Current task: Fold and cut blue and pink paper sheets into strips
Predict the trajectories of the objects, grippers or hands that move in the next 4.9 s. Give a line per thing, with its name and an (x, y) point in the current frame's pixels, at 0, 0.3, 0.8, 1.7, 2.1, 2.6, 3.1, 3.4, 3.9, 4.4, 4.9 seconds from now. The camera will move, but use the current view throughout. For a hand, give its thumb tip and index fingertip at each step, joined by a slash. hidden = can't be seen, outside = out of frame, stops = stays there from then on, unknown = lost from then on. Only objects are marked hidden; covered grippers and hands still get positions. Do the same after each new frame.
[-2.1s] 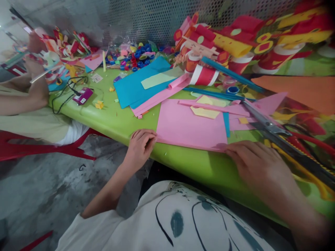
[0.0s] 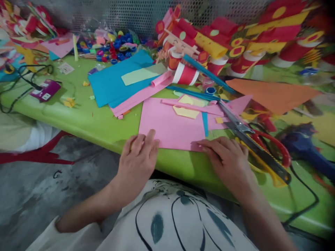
left hand: (149, 150)/(162, 141) (188, 169)/(190, 145) (186, 171)/(193, 152) (188, 170)/(191, 150) (190, 171)/(190, 145) (191, 172)/(187, 145) (192, 171)/(199, 148) (189, 170)/(200, 149) (189, 171)/(200, 151) (190, 171)/(195, 147) (193, 171)/(192, 148)
right hand: (204, 147)/(196, 143) (204, 146)/(197, 144) (207, 147)/(204, 148) (204, 146)/(204, 148) (205, 147)/(203, 146) (205, 150)/(202, 148) (205, 148)/(210, 146) (219, 152)/(216, 148) (209, 162)/(201, 151) (210, 158)/(205, 148) (200, 158)/(191, 149)

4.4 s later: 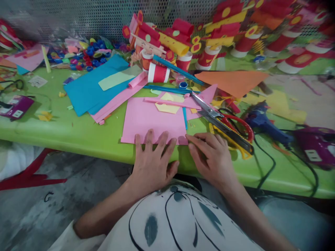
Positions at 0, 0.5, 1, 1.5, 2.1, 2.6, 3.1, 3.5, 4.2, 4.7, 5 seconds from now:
left hand: (175, 161)/(176, 138) (177, 160)/(174, 140) (142, 156)/(137, 136) (122, 142)/(126, 130) (122, 150)/(127, 149) (122, 149)/(124, 147) (124, 146)/(123, 148) (124, 147)/(128, 144) (124, 141)/(123, 146) stops
right hand: (190, 146)/(184, 138) (181, 147)/(172, 141) (182, 149)/(172, 142) (181, 146)/(173, 139) (188, 149)/(175, 146) (186, 152)/(180, 148) (184, 153)/(180, 148) (185, 154)/(180, 147) (183, 146)/(184, 144) (182, 143)/(184, 141) (183, 143)/(188, 141)

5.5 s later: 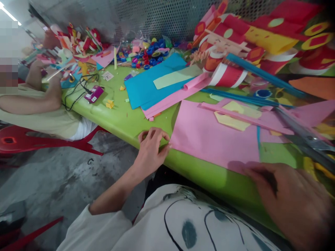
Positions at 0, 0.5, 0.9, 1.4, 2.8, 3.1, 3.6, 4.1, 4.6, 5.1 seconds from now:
pink paper sheet: (214, 135) (214, 137) (215, 139) stops
left hand: (165, 144)/(167, 141) (177, 156)/(183, 153) (198, 175)/(198, 153) (195, 173)/(201, 151) (194, 175)/(225, 167) (195, 175)/(218, 165) (196, 176)/(201, 149) (182, 170)/(174, 136) (205, 190)/(211, 166) (205, 184)/(213, 167)
right hand: (246, 170)/(251, 168) (247, 171)/(244, 168) (252, 171)/(245, 168) (255, 176)/(244, 170) (300, 194)/(287, 179) (227, 180)/(220, 165) (237, 190)/(232, 174) (235, 188)/(236, 173) (237, 189)/(238, 175) (263, 196)/(262, 192)

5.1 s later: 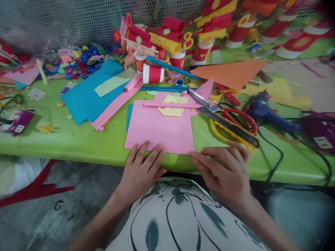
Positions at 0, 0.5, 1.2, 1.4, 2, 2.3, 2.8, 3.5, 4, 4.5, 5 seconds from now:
pink paper sheet: (160, 127) (162, 127) (166, 127) (167, 127) (166, 126) (166, 126) (168, 127) stops
left hand: (164, 167)/(164, 150) (163, 154)/(166, 152) (189, 155)/(185, 152) (188, 150)/(184, 151) (187, 149)/(181, 148) (187, 154)/(182, 149) (173, 143)/(177, 135) (129, 134)/(137, 119) (130, 136)/(140, 130) (134, 136)/(132, 139) (131, 138)/(132, 141)

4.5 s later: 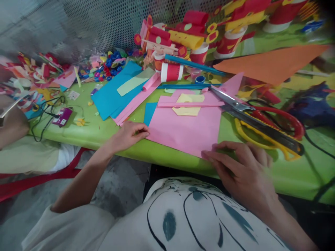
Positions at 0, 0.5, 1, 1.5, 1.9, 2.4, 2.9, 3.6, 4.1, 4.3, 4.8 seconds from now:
left hand: (151, 133)/(149, 136) (147, 134)/(149, 138) (150, 147)/(156, 146) (185, 164)/(163, 136) (187, 171)/(170, 139) (163, 144)/(154, 135) (146, 138)/(146, 137) (193, 147)/(161, 146) (168, 149)/(158, 136) (158, 152)/(155, 137) (167, 160)/(170, 148)
right hand: (212, 156)/(206, 153) (213, 156)/(205, 153) (216, 159)/(194, 154) (218, 161)/(197, 156) (216, 160)/(198, 158) (218, 161)/(198, 160) (218, 163)/(197, 159) (255, 173)/(232, 168) (209, 164)/(202, 160) (208, 161)/(202, 157) (205, 158)/(198, 151)

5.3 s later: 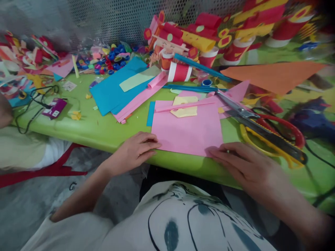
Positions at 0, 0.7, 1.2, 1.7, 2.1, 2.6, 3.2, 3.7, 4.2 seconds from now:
left hand: (156, 151)/(164, 147) (153, 146)/(153, 148) (149, 142)/(149, 146) (148, 142)/(153, 137) (153, 147)/(154, 148) (152, 147)/(153, 150) (152, 147)/(153, 152) stops
right hand: (219, 158)/(207, 151) (217, 151)/(212, 147) (214, 147)/(216, 145) (220, 147)/(220, 144) (220, 150)/(217, 145) (224, 152)/(219, 148) (221, 149)/(224, 151) (221, 150)/(225, 151) (221, 149)/(231, 154)

